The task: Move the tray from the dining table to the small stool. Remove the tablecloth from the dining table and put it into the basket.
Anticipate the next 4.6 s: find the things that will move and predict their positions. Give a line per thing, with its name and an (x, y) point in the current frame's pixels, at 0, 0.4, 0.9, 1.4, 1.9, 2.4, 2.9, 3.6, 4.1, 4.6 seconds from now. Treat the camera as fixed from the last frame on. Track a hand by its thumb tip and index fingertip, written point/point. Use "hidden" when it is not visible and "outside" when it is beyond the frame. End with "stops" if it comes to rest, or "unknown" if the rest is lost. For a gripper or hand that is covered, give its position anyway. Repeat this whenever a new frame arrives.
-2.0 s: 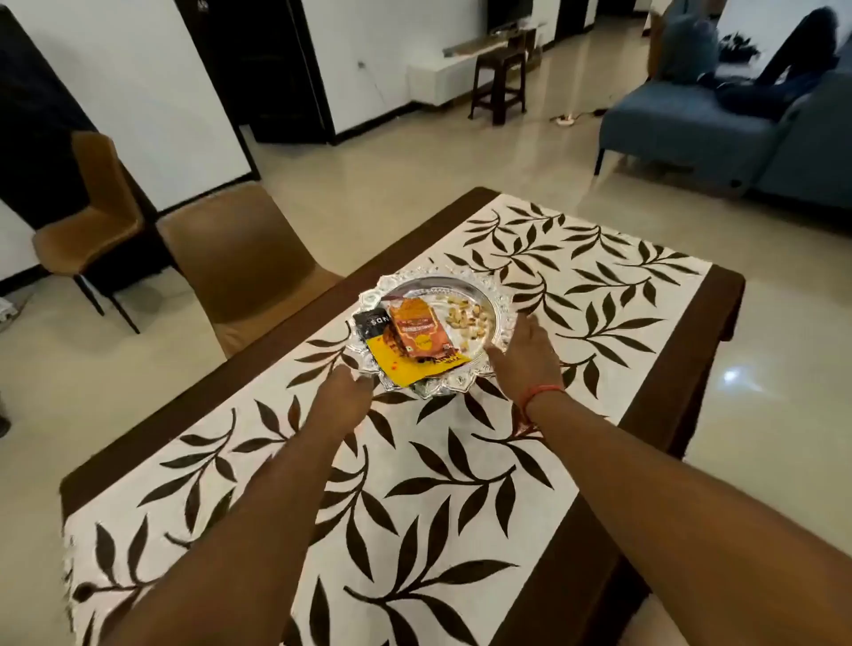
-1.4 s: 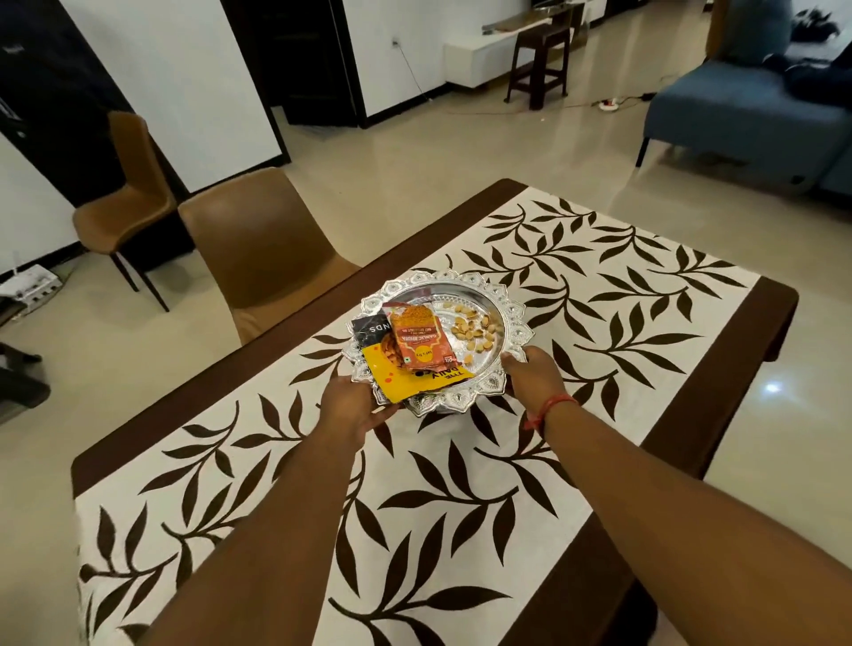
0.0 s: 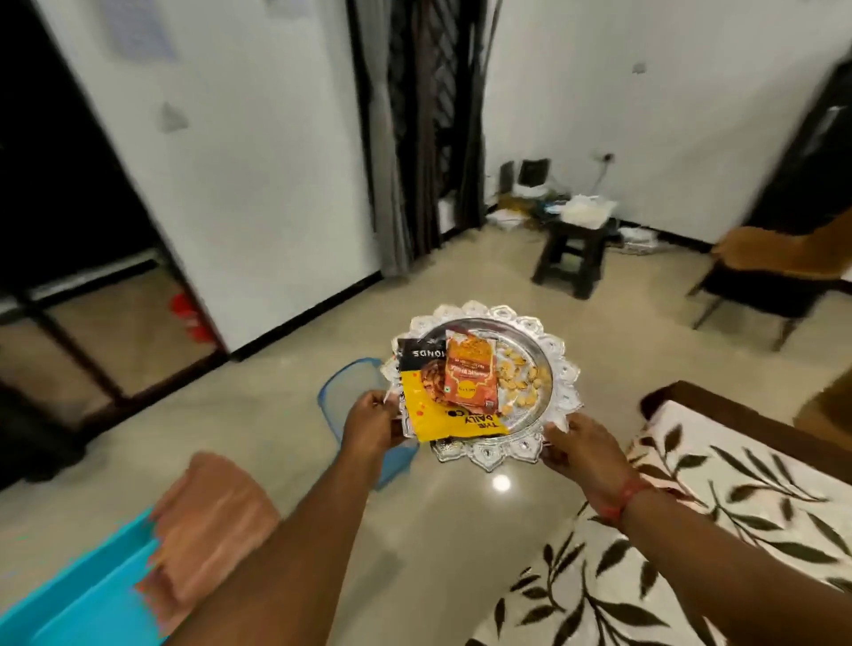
ornate silver tray with snacks: (481, 384) (287, 460) (32, 581) outside outside outside outside outside outside outside
left hand: (397, 397)/(398, 404) (191, 509)/(197, 501) outside outside outside outside outside outside (4, 616)/(6, 569) (266, 593)/(276, 525)
right hand: (542, 429)/(547, 429) (359, 481)/(359, 480) (141, 573)/(137, 566) (92, 598)/(95, 589) (101, 627)/(109, 618) (106, 642)/(108, 631) outside/(118, 636) (95, 613)/(134, 582) (117, 600)/(166, 552) (350, 628)/(398, 590)

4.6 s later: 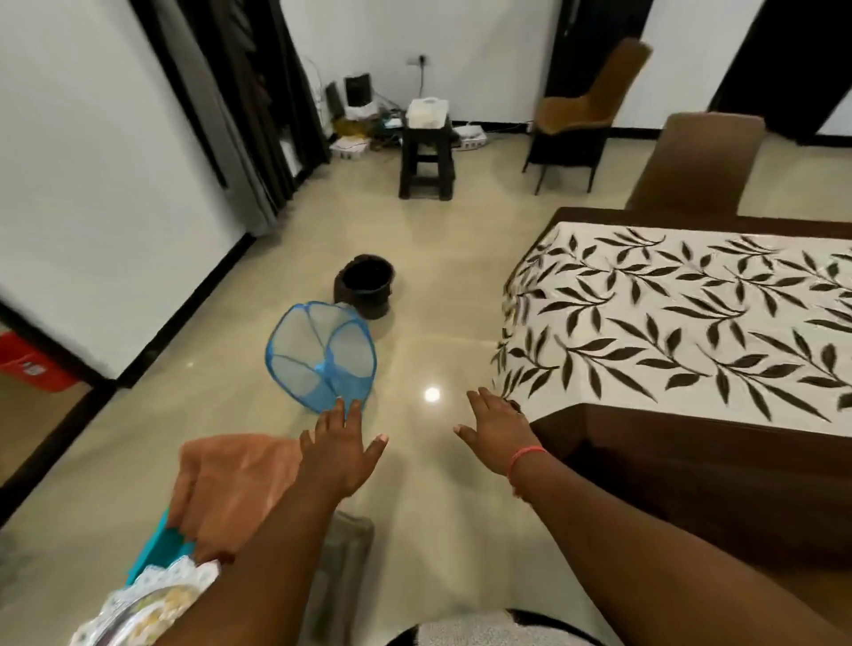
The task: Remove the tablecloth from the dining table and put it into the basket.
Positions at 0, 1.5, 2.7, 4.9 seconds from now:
brown and white leaf-print tablecloth: (692, 326) (692, 326) (757, 272) (811, 230)
left hand: (386, 432)/(357, 395) (582, 294)/(592, 279) (647, 277)/(651, 286) (757, 232)/(756, 228)
right hand: (458, 422)/(472, 388) (622, 364)/(661, 362) (646, 284)/(656, 280) (761, 236)/(782, 237)

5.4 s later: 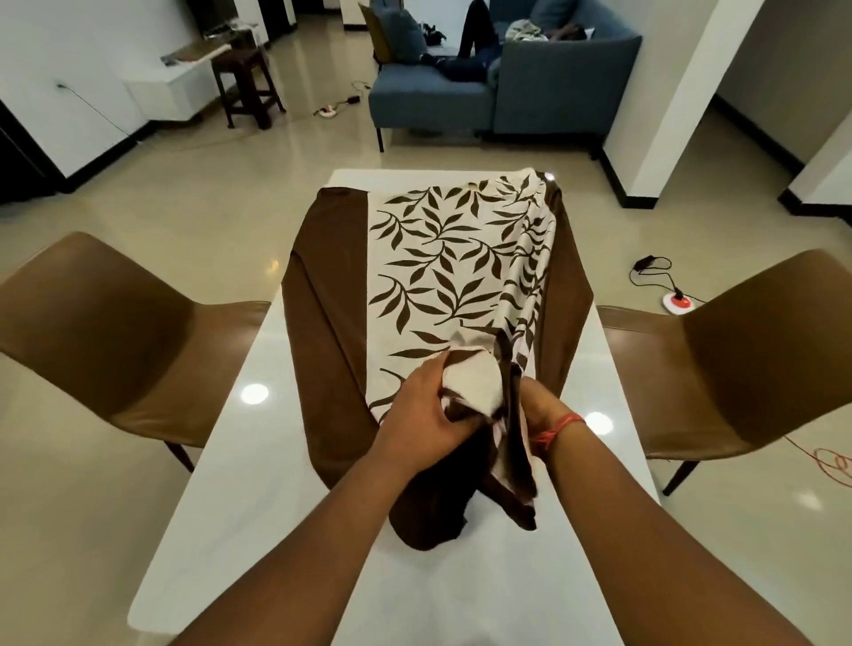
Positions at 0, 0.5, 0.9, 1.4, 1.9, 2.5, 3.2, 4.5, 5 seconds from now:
brown and white leaf-print tablecloth: (446, 333) (450, 332) (457, 324) (462, 314) (463, 344) (473, 358) (442, 340) stops
left hand: (494, 415)/(459, 348) (430, 393)/(463, 410) (498, 449)/(450, 364) (444, 365)/(472, 375) (450, 422)/(455, 463) (461, 448)/(450, 416) (650, 461)/(607, 413) (814, 325)/(759, 300) (674, 282)/(648, 252)
right hand: (484, 367)/(472, 374) (439, 425)/(454, 367) (495, 358)/(499, 381) (470, 364)/(486, 304) (473, 421)/(465, 401) (472, 464)/(483, 420) (641, 447)/(637, 414) (821, 326)/(804, 304) (714, 270)/(702, 255)

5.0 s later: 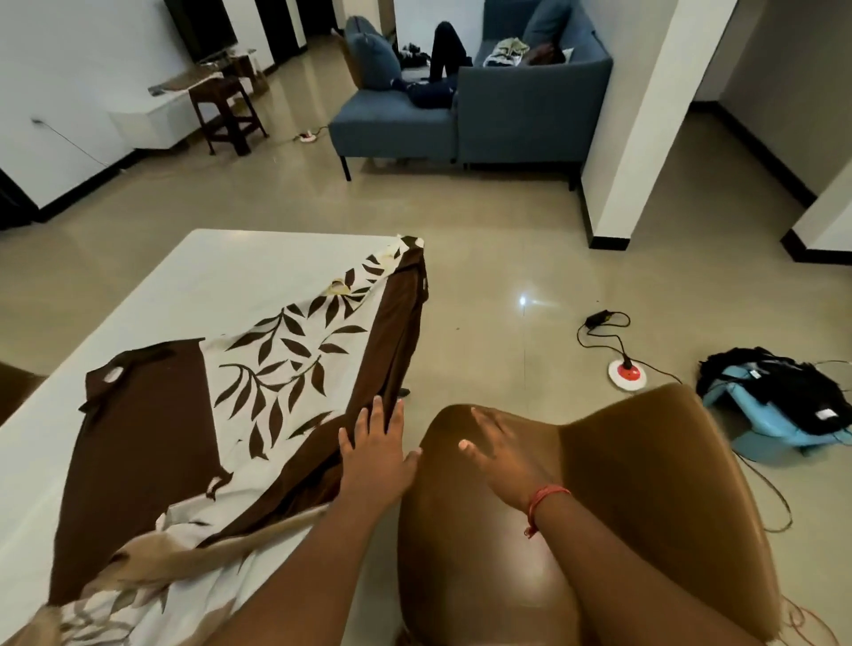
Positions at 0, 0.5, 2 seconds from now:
brown and white leaf-print tablecloth: (233, 446) (257, 432) (230, 489)
left hand: (419, 445)/(398, 397) (367, 412)/(362, 404) (162, 524)/(169, 520)
right hand: (462, 439)/(472, 404) (388, 392)/(397, 375) (189, 565)/(168, 542)

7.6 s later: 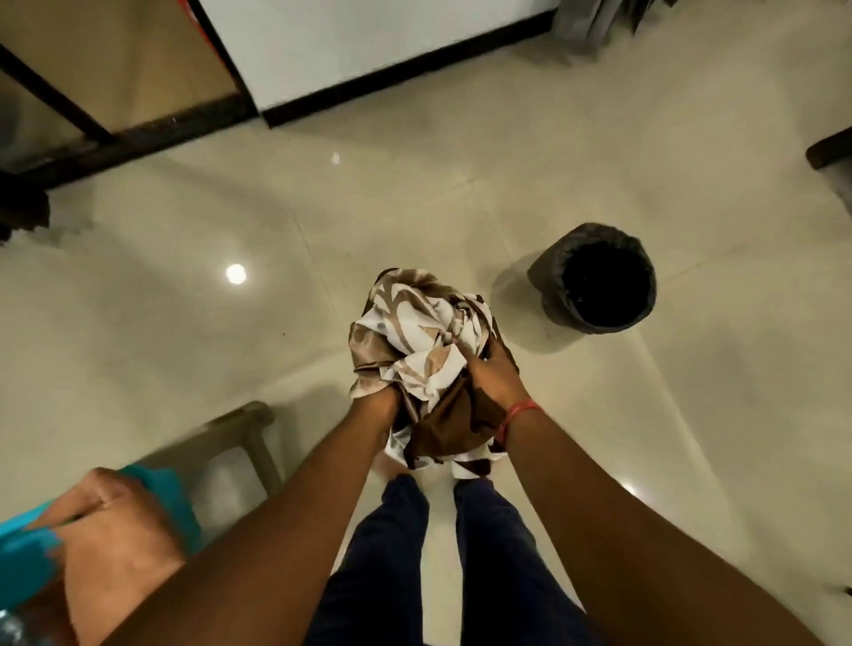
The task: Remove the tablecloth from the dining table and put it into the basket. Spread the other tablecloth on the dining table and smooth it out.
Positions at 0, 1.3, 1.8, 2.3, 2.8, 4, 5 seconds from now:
brown and white leaf-print tablecloth: (426, 366) (425, 376) (433, 383) (433, 383) hidden hidden hidden
plain orange-brown tablecloth: (113, 553) (113, 553) (113, 553) (113, 553) (113, 553) (150, 592) outside
left hand: (402, 375)/(413, 383) (423, 374)/(391, 353) (410, 443)/(300, 406) outside outside outside outside
right hand: (449, 341)/(465, 328) (442, 366)/(448, 359) (410, 406)/(372, 316) outside/(150, 637) outside (87, 553)/(69, 559) outside

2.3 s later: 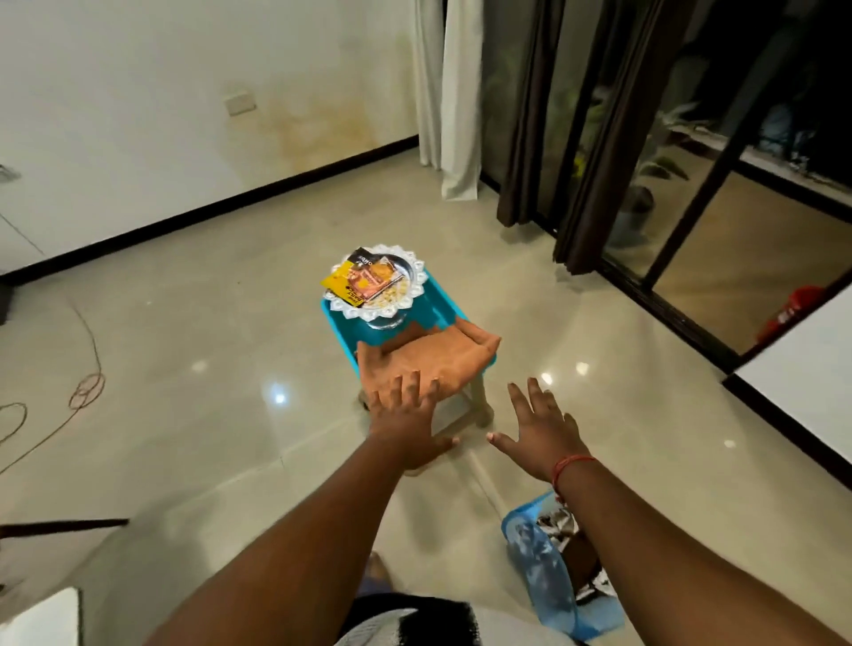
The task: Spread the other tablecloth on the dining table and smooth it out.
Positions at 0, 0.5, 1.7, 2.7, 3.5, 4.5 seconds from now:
plain orange-brown tablecloth: (429, 360) (429, 360) (424, 372) (337, 365) outside outside
left hand: (459, 436)/(435, 375) (367, 399)/(357, 362) (382, 350)/(390, 358) (296, 311)/(311, 310) outside unknown
right hand: (489, 430)/(513, 382) (421, 381)/(445, 355) (467, 344)/(461, 337) (310, 313)/(304, 309) outside unknown

